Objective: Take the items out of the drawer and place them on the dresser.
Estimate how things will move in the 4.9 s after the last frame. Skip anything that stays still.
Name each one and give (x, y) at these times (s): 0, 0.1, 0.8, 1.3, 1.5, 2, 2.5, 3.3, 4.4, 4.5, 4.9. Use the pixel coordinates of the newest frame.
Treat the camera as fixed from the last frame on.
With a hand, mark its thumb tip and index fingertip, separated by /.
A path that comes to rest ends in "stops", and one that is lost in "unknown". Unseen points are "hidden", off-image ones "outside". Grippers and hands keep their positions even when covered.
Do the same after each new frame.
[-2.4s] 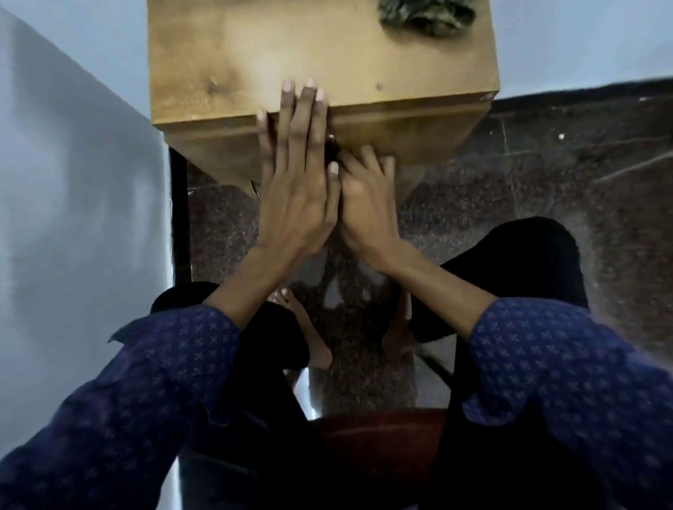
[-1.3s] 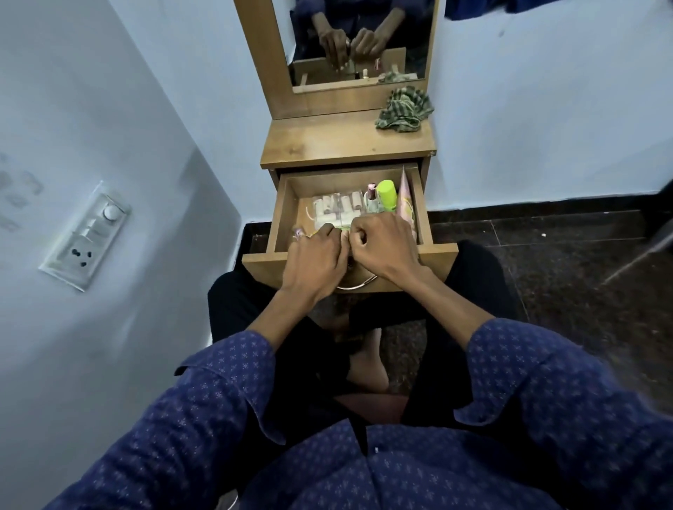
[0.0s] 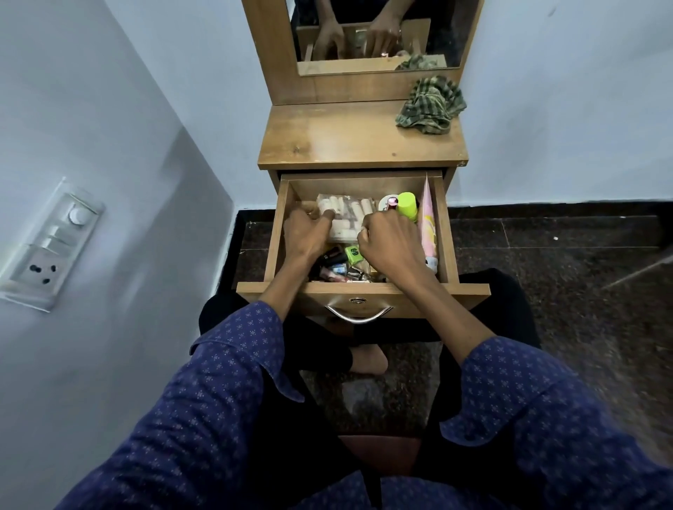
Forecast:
clear plastic box: (343, 217) (343, 217) (321, 190) (314, 152) (307, 140) (298, 119) stops
green nail polish bottle: (353, 254) (353, 254) (353, 254) (353, 254) (353, 254) (353, 254) (353, 254) hidden (339, 245) (340, 245) (340, 238)
left hand: (331, 212)/(325, 211) (335, 218)/(330, 217) (294, 195)/(292, 185) (284, 159)/(284, 151) (281, 152)/(274, 138) (269, 132)/(270, 121) (284, 141)/(278, 120) (318, 256)/(315, 248) (323, 263)/(314, 250) (323, 262)/(314, 252) (318, 241)/(318, 239)
right hand: (371, 231)/(375, 241) (372, 231)/(375, 239) (338, 218)/(353, 191) (334, 173)/(345, 156) (326, 156)/(335, 143) (314, 129)/(322, 119) (317, 129)/(322, 115) (334, 267)/(333, 257) (332, 244)/(339, 238) (332, 244)/(339, 238) (335, 232)/(341, 226)

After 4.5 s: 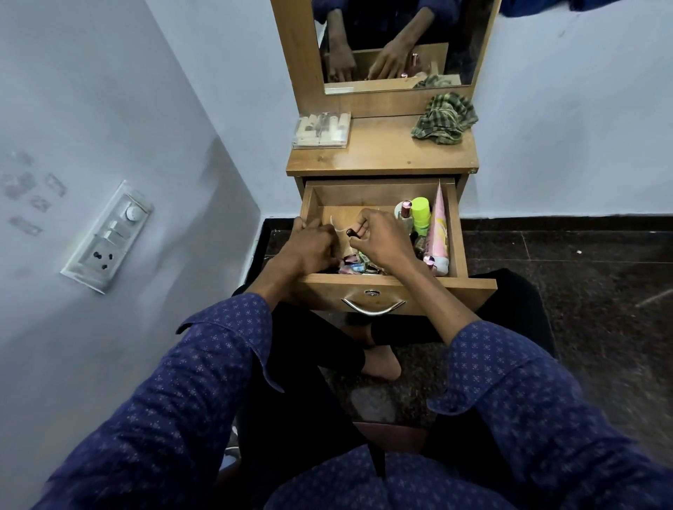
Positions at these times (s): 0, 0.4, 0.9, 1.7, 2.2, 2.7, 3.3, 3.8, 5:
dark nail polish bottle: hidden (343, 250) (311, 167) (303, 144) stops
green nail polish bottle: (356, 244) (357, 237) (335, 166) (311, 141) stops
blue and pink lip balm: (321, 253) (321, 253) (321, 253) (321, 253) (321, 253) (326, 251) (333, 249) (326, 195) (297, 150)
yellow lip balm: (330, 251) (330, 251) (330, 251) (330, 251) (330, 251) hidden hidden (349, 183) (327, 140)
left hand: (341, 260)/(333, 251) (337, 241)/(337, 238) (306, 156)/(304, 148) (303, 140)/(300, 122) (316, 218)/(320, 214) (318, 243)/(323, 233) (318, 239)/(322, 232) (315, 203)/(315, 198) (304, 147)/(288, 130)
right hand: (349, 242)/(356, 237) (352, 231)/(358, 226) (333, 157)/(340, 151) (314, 137)/(321, 127) (334, 223)/(328, 222) (342, 263)/(325, 251) (347, 240)/(339, 230) (354, 187)/(353, 180) (330, 149)/(337, 134)

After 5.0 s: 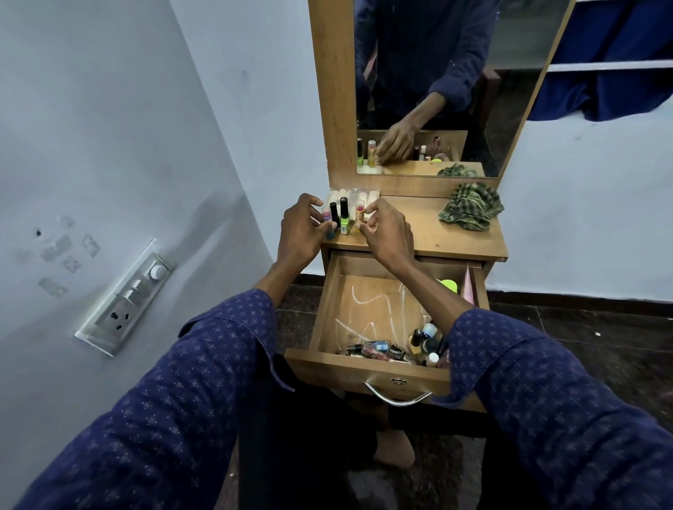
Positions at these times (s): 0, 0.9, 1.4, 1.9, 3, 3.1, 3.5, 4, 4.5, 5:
blue patterned tube with dark cap: (381, 346) (381, 346) (374, 331) (368, 317) (350, 228) stops
red and pink lip balm: (373, 353) hidden hidden (384, 320) (361, 226) stops
small glass bottle with silver cap: hidden hidden hidden hidden (400, 352) (400, 352) (400, 352) (400, 352) (398, 349) (402, 336)
orange nail polish with black cap: (415, 342) (415, 342) (415, 342) (415, 342) (415, 342) (415, 342) (415, 342) (415, 342) (417, 343) (422, 329)
left hand: (336, 223)/(322, 206) (354, 337)/(357, 334) (363, 345)/(359, 338) (360, 316)/(363, 311) (353, 217)/(347, 212) (353, 217)/(347, 211) (368, 248)/(357, 235) (398, 339)/(404, 333) (377, 345)/(396, 349) (393, 331)/(399, 322)
right hand: (361, 227)/(369, 213) (383, 335)/(384, 335) (369, 352)/(377, 347) (377, 314)/(382, 311) (359, 221)/(365, 217) (358, 223)/(365, 219) (376, 243)/(382, 239) (422, 332)/(429, 322) (423, 345)/(422, 337) (428, 329)/(429, 321)

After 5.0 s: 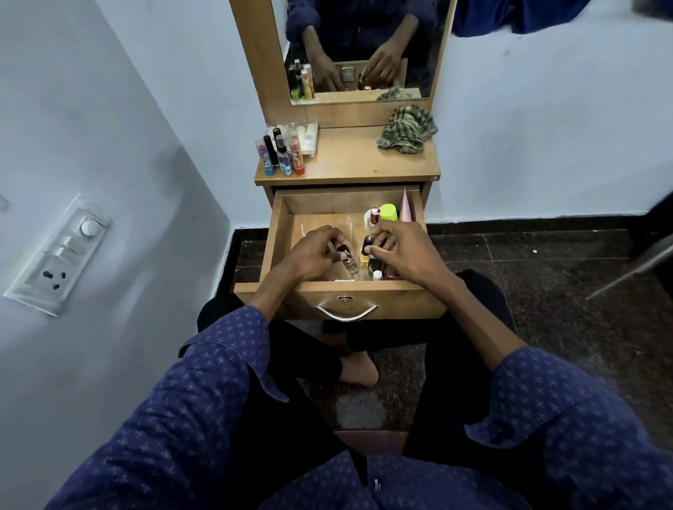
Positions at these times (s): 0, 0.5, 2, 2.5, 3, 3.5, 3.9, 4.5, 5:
small glass bottle with silver cap: (348, 261) (338, 172) hidden (322, 121) (322, 121) (322, 121) (322, 121) hidden hidden
orange nail polish with black cap: (366, 252) (351, 172) (339, 92) stops
clear perfume bottle with red cap: (374, 219) (374, 219) (374, 219) (374, 219) (371, 224) (365, 215) (338, 146) (326, 120) (323, 119)
neon green bottle: (389, 215) (389, 215) (389, 215) (389, 215) (386, 220) (386, 211) (369, 153) (341, 125) (337, 127)
left hand: (340, 258)/(345, 249) (339, 166)/(340, 158) (335, 125)/(340, 119) (373, 219)/(371, 204) (378, 234)/(369, 216) (368, 218)/(362, 202) (343, 153)/(335, 145) (323, 132)/(331, 131) (326, 127)/(331, 129)
right hand: (369, 249)/(370, 242) (353, 167)/(356, 163) (356, 134)/(353, 134) (398, 213)/(392, 203) (383, 228)/(387, 203) (384, 213)/(392, 193) (363, 152)/(377, 127) (336, 125)/(346, 104) (333, 129)/(344, 108)

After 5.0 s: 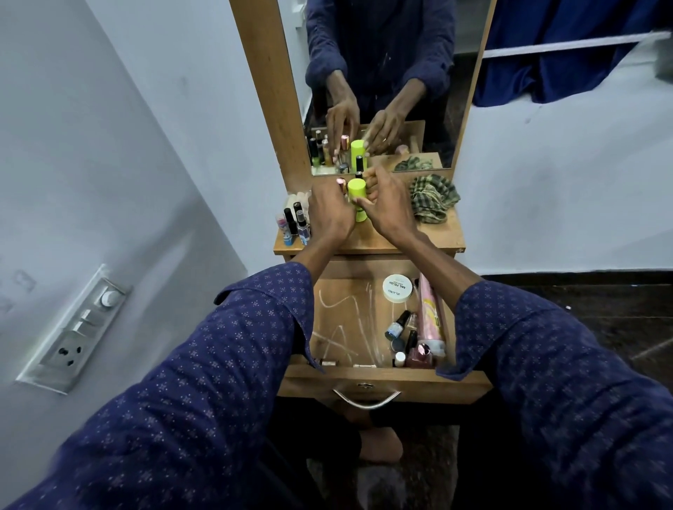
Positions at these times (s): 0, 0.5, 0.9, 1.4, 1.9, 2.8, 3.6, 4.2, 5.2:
pink Vaseline tube: (429, 315) (429, 315) (428, 311) (421, 295) (409, 264) (389, 163) stops
white round cream jar: (396, 288) (396, 288) (396, 288) (396, 288) (397, 288) (398, 287) (375, 268) (349, 236) (340, 234)
left hand: (346, 200)/(351, 203) (390, 252)/(386, 251) (436, 298)/(413, 309) (430, 303)/(416, 305) (390, 278)/(392, 269) (399, 303)/(391, 282) (381, 287)/(364, 263) (353, 248)/(338, 232) (401, 319)/(387, 315)
right hand: (353, 202)/(365, 182) (417, 250)/(420, 242) (450, 285)/(444, 283) (449, 283)/(449, 282) (402, 296)/(416, 283) (376, 194)/(399, 184) (424, 278)/(421, 282) (428, 291)/(419, 296) (427, 291)/(419, 294)

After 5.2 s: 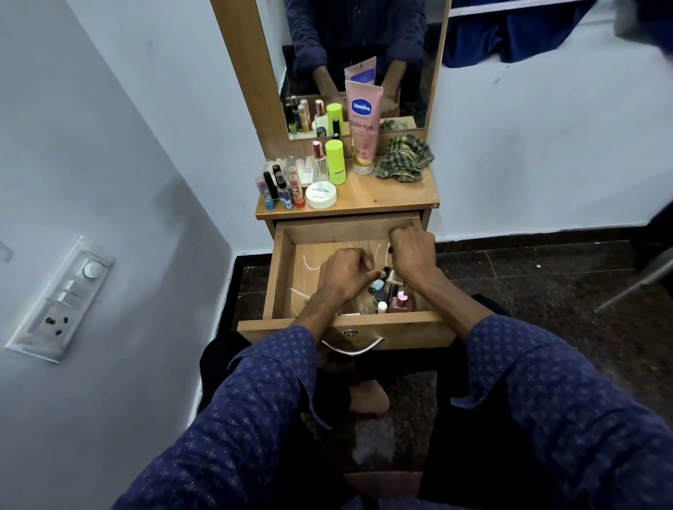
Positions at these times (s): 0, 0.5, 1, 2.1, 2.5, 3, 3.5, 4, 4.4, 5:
light blue nail polish bottle: (379, 283) (367, 259) (354, 194) (342, 176) stops
small amber bottle with black cap: (391, 250) (386, 235) (372, 193) (355, 165) (355, 168) (355, 168) (355, 168) (355, 168) (355, 168) hidden
small glass bottle with round dark cap: (380, 298) (380, 298) (380, 298) (380, 298) (380, 298) (380, 298) (371, 286) (357, 249) (338, 189) (343, 185)
square glass bottle with tall black cap: (394, 283) (394, 283) (394, 283) (394, 283) (394, 283) (394, 283) (391, 279) (384, 261) (369, 194) (355, 179)
left hand: (382, 273)/(369, 271) (374, 268)/(366, 262) (358, 199)/(349, 192) (348, 180)/(330, 166) (379, 248)/(375, 247) (361, 302)/(377, 292) (367, 298)/(377, 283) (361, 254)/(355, 240) (347, 192)/(332, 171) (346, 193)/(337, 173)
right hand: (406, 246)/(399, 250) (384, 239)/(387, 231) (373, 192)/(379, 182) (354, 165)/(364, 158) (384, 222)/(388, 223) (395, 280)/(384, 283) (392, 285)/(383, 275) (388, 263)/(384, 255) (370, 191)/(373, 179) (354, 175)/(356, 164)

